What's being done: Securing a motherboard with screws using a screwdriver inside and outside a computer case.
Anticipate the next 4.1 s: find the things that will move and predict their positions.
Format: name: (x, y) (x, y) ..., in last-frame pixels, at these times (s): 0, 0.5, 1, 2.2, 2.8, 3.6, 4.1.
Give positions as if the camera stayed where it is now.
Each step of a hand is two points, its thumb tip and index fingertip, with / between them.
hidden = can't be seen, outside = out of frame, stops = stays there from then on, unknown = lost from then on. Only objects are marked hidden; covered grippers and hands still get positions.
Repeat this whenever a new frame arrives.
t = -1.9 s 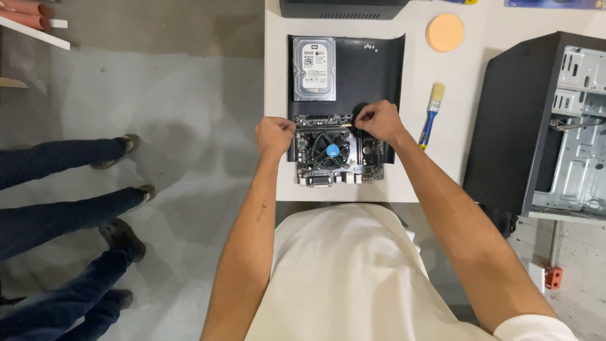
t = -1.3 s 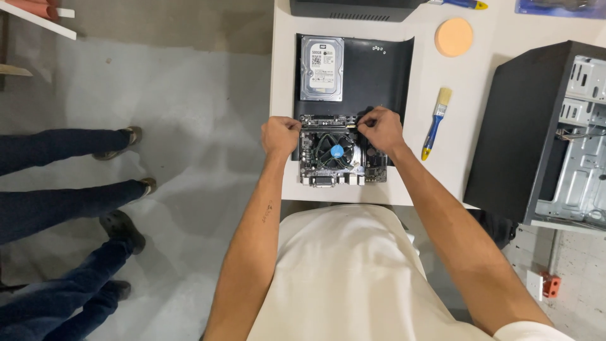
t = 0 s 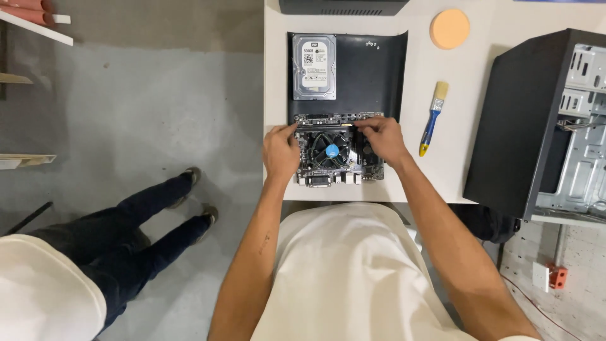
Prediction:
RAM stick: (326, 126) (325, 126) (325, 127) (332, 116) stops
left hand: (289, 138)/(297, 127) (297, 140)/(299, 126) (299, 145)/(298, 128) (302, 117)/(301, 113) (302, 119)/(301, 119) (300, 128)/(299, 128) (300, 126)/(300, 127)
right hand: (364, 131)/(354, 125) (363, 134)/(355, 125) (357, 138)/(357, 126) (360, 119)/(362, 115) (360, 108)/(360, 106) stops

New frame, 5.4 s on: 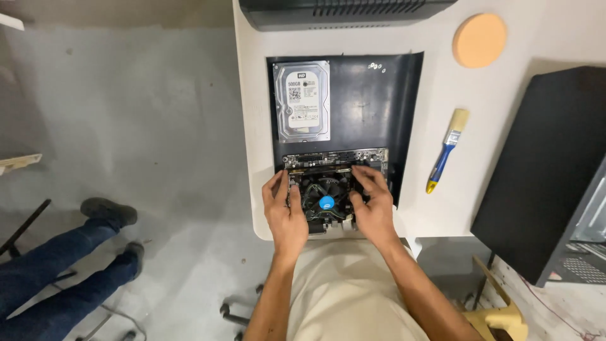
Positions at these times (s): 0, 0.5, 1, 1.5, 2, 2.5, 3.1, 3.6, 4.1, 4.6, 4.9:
left hand: (293, 187)/(285, 172) (286, 192)/(284, 173) (287, 198)/(283, 173) (288, 202)/(280, 179) (292, 207)/(282, 180) (283, 209)/(281, 179) (278, 189)/(278, 175) (296, 195)/(282, 176) (298, 200)/(285, 175) (302, 205)/(284, 179) (304, 206)/(285, 179)
right hand: (355, 189)/(353, 166) (352, 187)/(350, 170) (350, 191)/(350, 172) (350, 191)/(349, 172) (345, 193)/(350, 173) (349, 193)/(351, 172) (348, 191)/(351, 170) (346, 191)/(351, 170) (344, 193)/(352, 170) stops

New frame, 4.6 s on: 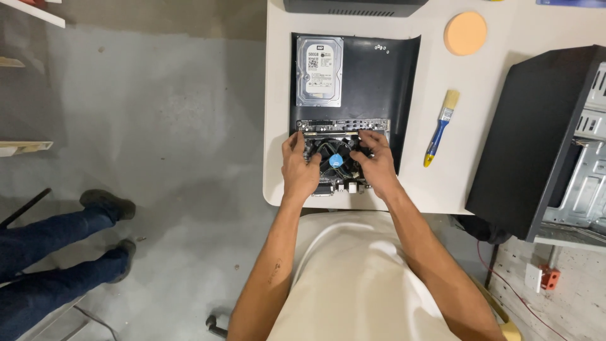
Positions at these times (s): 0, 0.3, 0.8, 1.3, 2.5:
left hand: (317, 157)/(301, 135) (318, 158)/(302, 134) (299, 135)/(299, 131) (293, 133)/(295, 128) (312, 152)/(303, 125)

